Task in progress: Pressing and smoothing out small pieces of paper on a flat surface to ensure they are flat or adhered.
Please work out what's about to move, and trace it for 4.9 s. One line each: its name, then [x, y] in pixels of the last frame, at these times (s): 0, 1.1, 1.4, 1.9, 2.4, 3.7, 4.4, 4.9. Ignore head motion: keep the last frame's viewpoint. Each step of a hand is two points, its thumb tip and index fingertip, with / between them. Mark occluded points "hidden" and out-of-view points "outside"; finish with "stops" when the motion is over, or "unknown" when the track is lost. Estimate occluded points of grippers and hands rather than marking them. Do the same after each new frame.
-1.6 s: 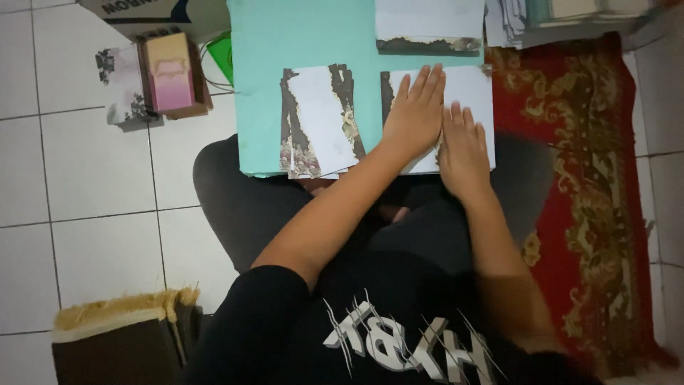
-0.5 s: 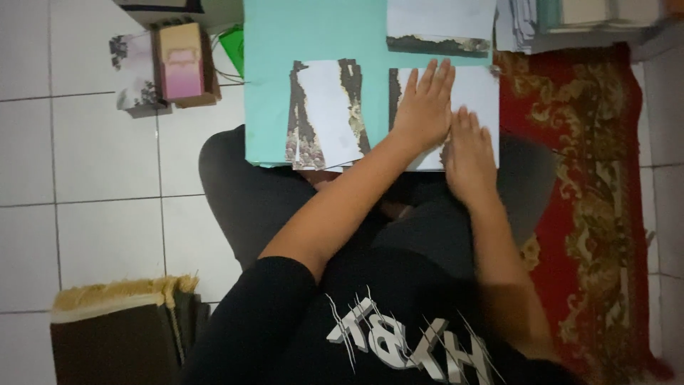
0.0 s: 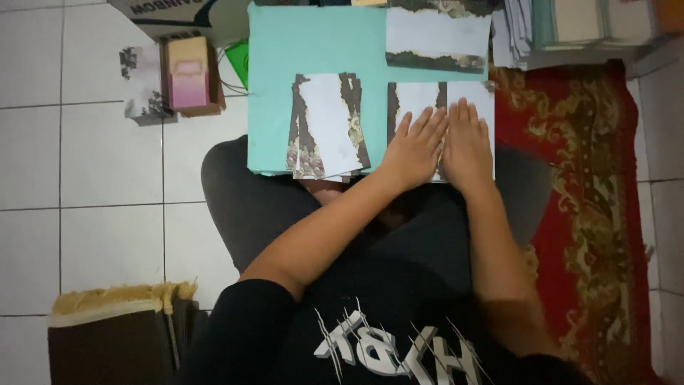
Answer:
left hand: [440, 146]/[446, 118] [441, 142]/[446, 111] [445, 116]/[448, 86] [442, 138]/[440, 105] [436, 136]/[435, 100] [432, 126]/[429, 92] [434, 134]/[437, 104] [444, 114]/[448, 82]
right hand: [451, 134]/[454, 106] [449, 137]/[453, 108] [447, 147]/[451, 116] [446, 119]/[449, 88] [438, 137]/[448, 102] [446, 143]/[436, 110] [440, 143]/[443, 112] [452, 160]/[452, 129]

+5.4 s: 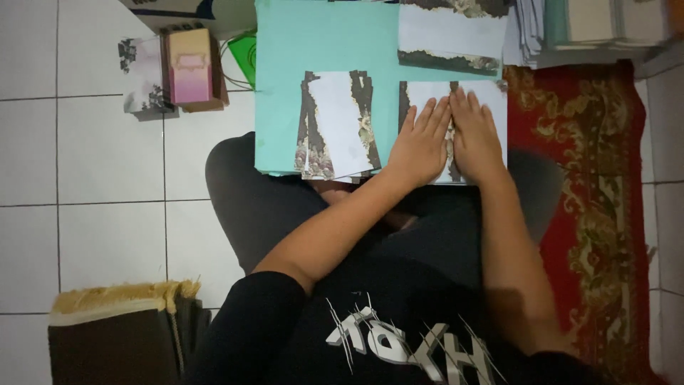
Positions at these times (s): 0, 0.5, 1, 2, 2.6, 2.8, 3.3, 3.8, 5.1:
white card with dark floral border: [429, 130] [428, 128] [427, 124] [335, 118] stops
white card with dark floral border: [491, 98] [491, 98] [491, 98] [491, 98] [485, 120] [481, 121] [466, 121] [436, 122] [433, 121]
left hand: [443, 139]/[449, 107] [445, 140]/[441, 103] [448, 176]/[461, 139] [439, 157]/[445, 135] [459, 133]/[461, 112] [453, 134]/[458, 116] [454, 128]/[455, 106] [444, 127]/[446, 91] [456, 118]/[461, 81]
right hand: [460, 128]/[452, 95] [453, 105]/[451, 75] [461, 169]/[464, 140] [489, 154]/[530, 137] [452, 167]/[457, 158] [447, 166]/[458, 156] [446, 172]/[459, 159] [458, 170]/[453, 134] [463, 122]/[466, 87]

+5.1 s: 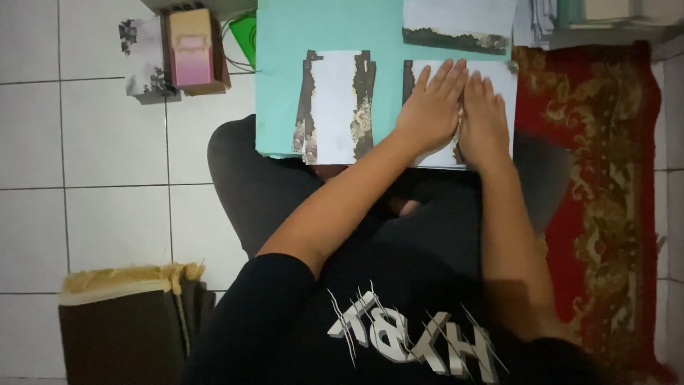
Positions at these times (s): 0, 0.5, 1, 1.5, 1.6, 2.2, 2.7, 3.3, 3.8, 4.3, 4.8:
left hand: [459, 109]/[464, 70] [460, 106]/[461, 65] [467, 92]/[468, 56] [463, 103]/[468, 71] [465, 101]/[466, 59] [460, 94]/[459, 56] [460, 115]/[463, 78] [451, 117]/[459, 86] [455, 111]/[459, 82] [452, 102]/[458, 68] [456, 97]/[462, 63]
right hand: [465, 113]/[469, 76] [467, 133]/[471, 97] [462, 150]/[466, 114] [465, 137]/[471, 107] [462, 149]/[471, 117] [457, 142]/[468, 110] [464, 115]/[474, 80] [462, 105]/[467, 71] [460, 111]/[467, 81] [457, 134]/[462, 101] [456, 134]/[462, 103]

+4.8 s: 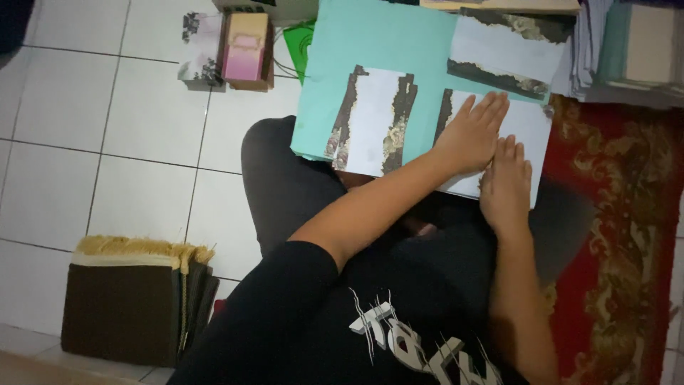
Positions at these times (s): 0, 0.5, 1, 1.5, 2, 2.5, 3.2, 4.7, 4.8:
left hand: [496, 134]/[506, 103] [493, 147]/[503, 118] [489, 152]/[502, 122] [487, 142]/[498, 114] [494, 135]/[504, 102] [497, 137]/[505, 107] [489, 135]/[498, 106] [491, 152]/[503, 121] [494, 141]/[503, 110]
right hand: [491, 168]/[500, 141] [495, 149]/[509, 120] [495, 148]/[508, 121] [488, 159]/[497, 132] [489, 172]/[498, 143] [491, 166]/[500, 136] [485, 163]/[494, 136] [494, 160]/[503, 133] [490, 174]/[499, 145]

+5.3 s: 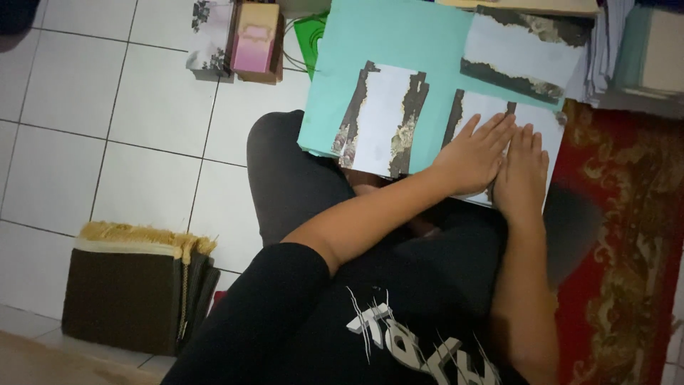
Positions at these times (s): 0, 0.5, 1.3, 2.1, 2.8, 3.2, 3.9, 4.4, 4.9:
left hand: [499, 156]/[514, 125] [501, 151]/[516, 116] [504, 140]/[516, 109] [500, 147]/[517, 116] [497, 148]/[512, 120] [499, 154]/[513, 126] [506, 143]/[519, 113] [499, 147]/[511, 119] [491, 165]/[502, 138]
right hand: [505, 157]/[518, 129] [506, 153]/[518, 126] [500, 167]/[511, 139] [501, 168]/[510, 137] [503, 153]/[514, 126] [502, 167]/[512, 138] [501, 172]/[510, 143] [504, 155]/[514, 125] [505, 145]/[515, 117]

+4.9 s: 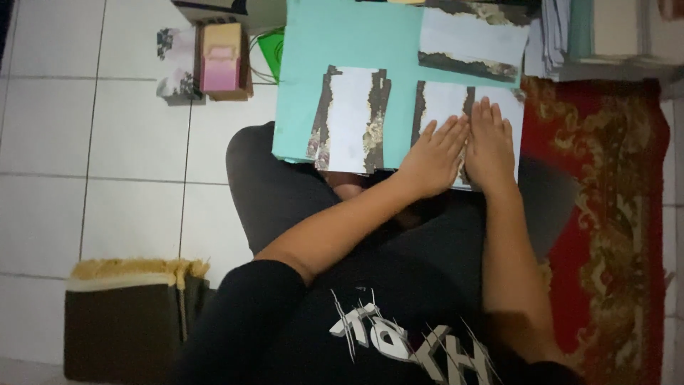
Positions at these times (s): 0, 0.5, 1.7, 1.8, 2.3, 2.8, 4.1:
white card with dark floral border: [441, 132] [441, 138] [442, 135] [440, 139] [355, 125] [365, 122] [365, 122]
white card with dark floral border: [504, 104] [504, 104] [504, 104] [504, 104] [504, 104] [504, 104] [475, 135]
left hand: [460, 155]/[466, 127] [461, 160]/[467, 129] [460, 170]/[474, 137] [449, 208]/[468, 150] [368, 170]/[388, 143] [459, 243]/[487, 234] [463, 141]/[465, 146]
right hand: [472, 133]/[477, 104] [469, 159]/[472, 129] [481, 162]/[476, 139] [482, 163]/[477, 142] [485, 164]/[483, 143] [486, 160]/[485, 139] [460, 180]/[468, 154]

